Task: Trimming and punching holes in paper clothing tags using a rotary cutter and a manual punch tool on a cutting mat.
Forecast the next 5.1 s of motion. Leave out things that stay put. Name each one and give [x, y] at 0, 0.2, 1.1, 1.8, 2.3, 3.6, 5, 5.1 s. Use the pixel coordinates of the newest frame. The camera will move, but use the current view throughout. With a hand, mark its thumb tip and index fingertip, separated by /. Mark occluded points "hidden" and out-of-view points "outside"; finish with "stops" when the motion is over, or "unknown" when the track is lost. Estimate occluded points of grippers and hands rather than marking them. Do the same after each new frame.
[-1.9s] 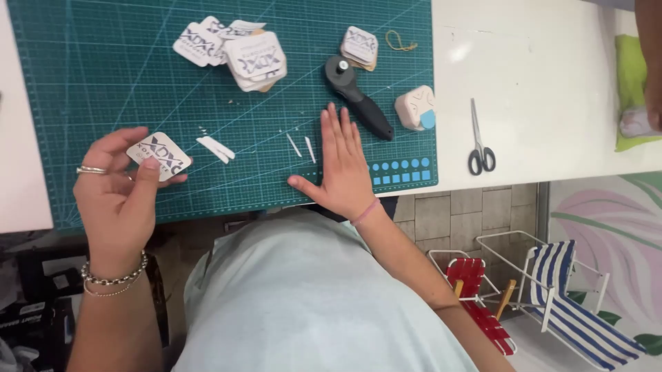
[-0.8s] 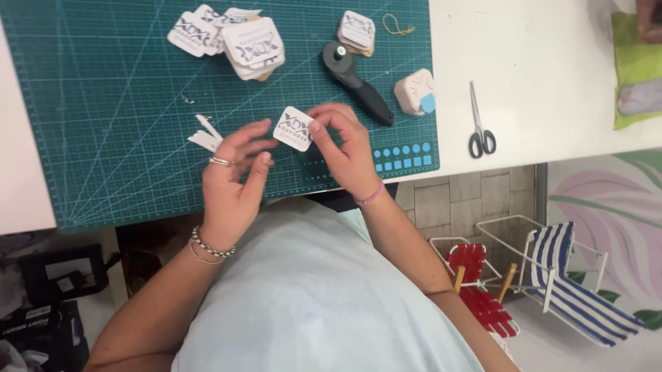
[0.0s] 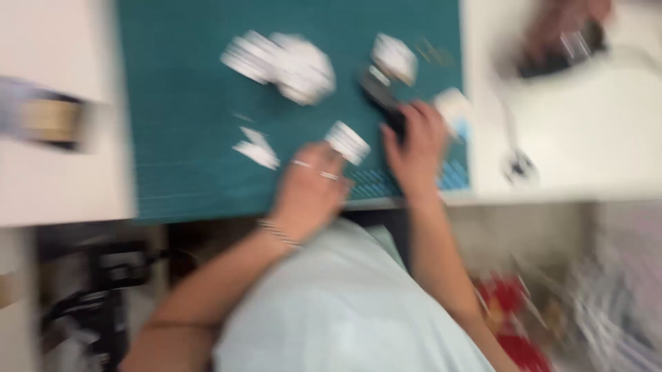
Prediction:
white printed paper tag: [348, 143] [356, 150] [353, 141] [358, 163] [358, 163] [357, 165] stops
black rotary cutter: [387, 101] [390, 119] [424, 110] [391, 188] [390, 187] [388, 188] [384, 171] [383, 169]
left hand: [348, 178]/[348, 159] [363, 173]/[339, 148] [350, 160]/[346, 131] [351, 171]/[351, 149] [351, 169]/[351, 148] [347, 171]/[350, 149] stops
right hand: [385, 127]/[402, 106] [388, 131]/[402, 109] [416, 130]/[431, 111] [393, 206]/[398, 199] [392, 207]/[400, 198] [383, 212]/[407, 207] [380, 196]/[405, 191] [380, 195]/[404, 190]

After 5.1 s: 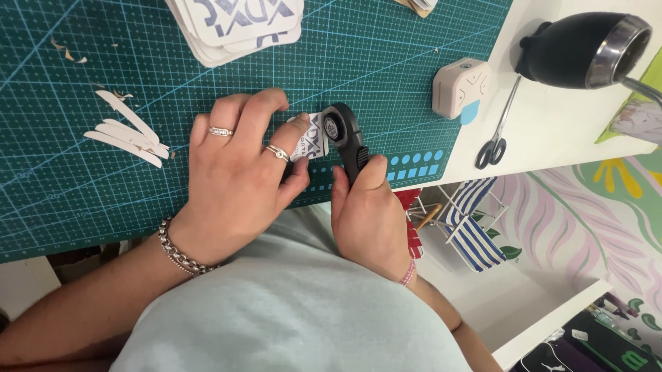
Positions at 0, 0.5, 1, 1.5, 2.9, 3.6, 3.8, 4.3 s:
white printed paper tag: [307, 136] [303, 140] [299, 149] [324, 181] [293, 185] [262, 172] [265, 167] [306, 172]
black rotary cutter: [351, 146] [385, 97] [386, 92] stops
white and blue punch tool: [461, 90] [461, 90] [465, 90] [399, 144] [362, 174] [393, 150] [382, 152] [355, 191]
left hand: [296, 153]/[304, 122] [294, 160]/[296, 126] [295, 152]/[278, 141] [324, 190]/[299, 182] [293, 194]/[271, 181] [259, 177]/[249, 149] [262, 180]/[226, 142] [296, 189]/[267, 160]
right hand: [337, 173]/[371, 170] [379, 126]/[402, 99] [434, 93]/[492, 89] [403, 173]/[416, 111] [370, 212]/[402, 141] [406, 183]/[424, 129] [390, 184]/[401, 134] [346, 227]/[351, 169]

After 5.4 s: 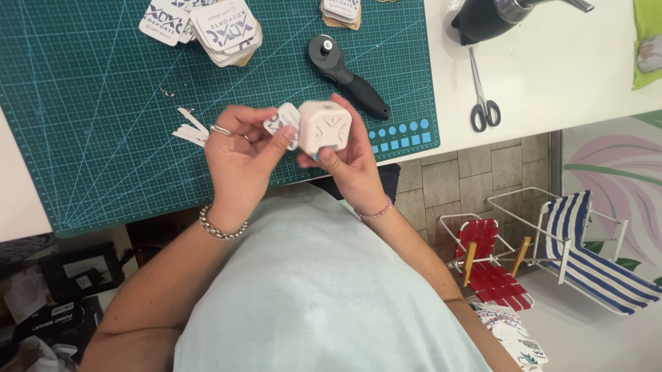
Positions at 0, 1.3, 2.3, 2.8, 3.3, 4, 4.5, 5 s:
white printed paper tag: [283, 124] outside outside outside outside outside hidden hidden
white printed paper tag: [225, 25] [225, 25] [232, 26] [235, 23] [233, 12] [341, 17] outside outside
white and blue punch tool: [325, 127] [420, 94] [419, 80] [419, 84] [419, 86] [414, 83] stops
left hand: [292, 129]/[273, 114] outside [242, 56]/[213, 7] [242, 46]/[219, 4] [247, 39]/outside [363, 25]/[347, 14] outside outside
right hand: [319, 150]/[339, 93] [422, 113]/[438, 91] [430, 86]/[433, 76] [429, 92]/[432, 78] [426, 94]/[432, 79] [423, 90]/[429, 76] [422, 93]/[428, 79] [418, 95]/[426, 80]

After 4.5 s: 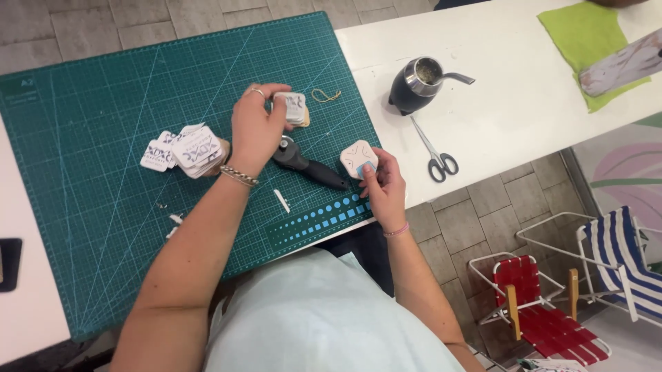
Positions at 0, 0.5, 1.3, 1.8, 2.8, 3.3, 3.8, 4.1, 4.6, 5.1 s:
white printed paper tag: [197, 148] [197, 148] [197, 148] [205, 144] [234, 179] [205, 262] [257, 235] [265, 214] stops
black rotary cutter: [307, 165] [307, 165] [307, 165] [307, 165] [307, 165] [307, 165] [307, 165] [303, 164] [323, 205] [316, 224]
thin white paper strip: [281, 200] [281, 200] [281, 200] [281, 200] [281, 200] [272, 192] [205, 211] stops
left hand: [278, 98]/[289, 90] [290, 105]/[287, 91] [198, 175]/[172, 141] [224, 153]/[202, 127] [242, 194]/[244, 161] [198, 268]/[223, 253] [251, 264]/[278, 257] [238, 233]/[235, 216] [267, 230]/[265, 207] [269, 222]/[264, 206]
right hand: [367, 165]/[372, 152] [366, 167]/[373, 152] [373, 164]/[378, 150] [371, 164]/[375, 151] [367, 162]/[374, 152] [254, 252]/[268, 194] [272, 189]/[258, 184] [306, 181]/[305, 160] [321, 221]/[322, 213] [312, 241]/[319, 224]

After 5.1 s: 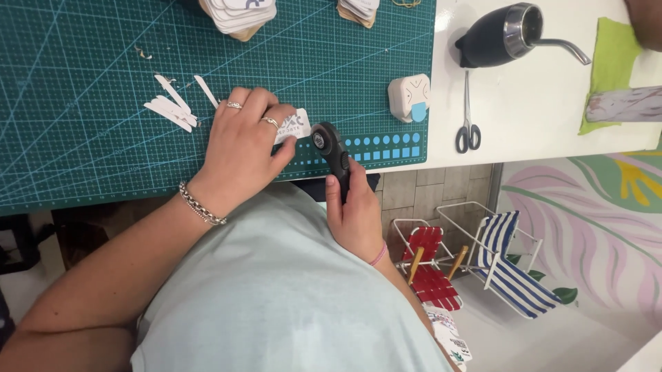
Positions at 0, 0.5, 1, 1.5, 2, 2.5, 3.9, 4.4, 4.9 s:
white printed paper tag: [291, 125] [297, 121] [297, 121] [293, 121] [292, 120] [294, 118] [288, 111] stops
black rotary cutter: [336, 158] [352, 160] [343, 162] [333, 160] [331, 159] [329, 157] [330, 144] [328, 129] [373, 137]
left hand: [289, 138]/[290, 116] [289, 132]/[298, 113] [292, 134]/[300, 114] [290, 134]/[297, 113] [291, 134]/[296, 110] [293, 134]/[298, 110] [288, 130]/[294, 110] [288, 133]/[294, 113] [282, 159]/[294, 102]
right hand: [333, 178]/[343, 160] [349, 178]/[357, 162] [341, 182]/[347, 167] [330, 178]/[338, 163] [324, 180]/[340, 167] [319, 179]/[339, 183] [322, 166]/[344, 170] [319, 152]/[342, 155] [363, 154]/[375, 164]

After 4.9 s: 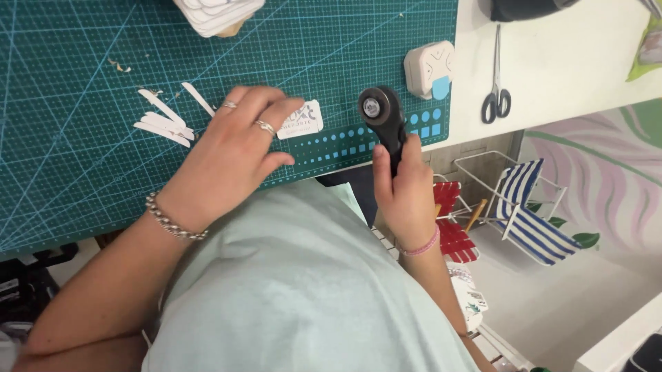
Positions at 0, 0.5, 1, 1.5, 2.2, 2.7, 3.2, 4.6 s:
white printed paper tag: [297, 120] [298, 126] [292, 126] [289, 127] [280, 129] stops
black rotary cutter: [390, 128] [398, 148] [392, 157] [351, 154] [336, 154] [334, 157] [333, 148] [325, 94]
left hand: [292, 163]/[300, 103] [275, 133]/[304, 104] [301, 154]/[308, 134] [294, 143]/[285, 116] [281, 135]/[284, 121] stops
right hand: [380, 150]/[394, 157] [387, 168]/[397, 167] [383, 176]/[393, 170] [348, 176]/[358, 164] [332, 177]/[346, 167] [330, 180]/[348, 178] [327, 172]/[351, 177] [324, 119]/[348, 121]

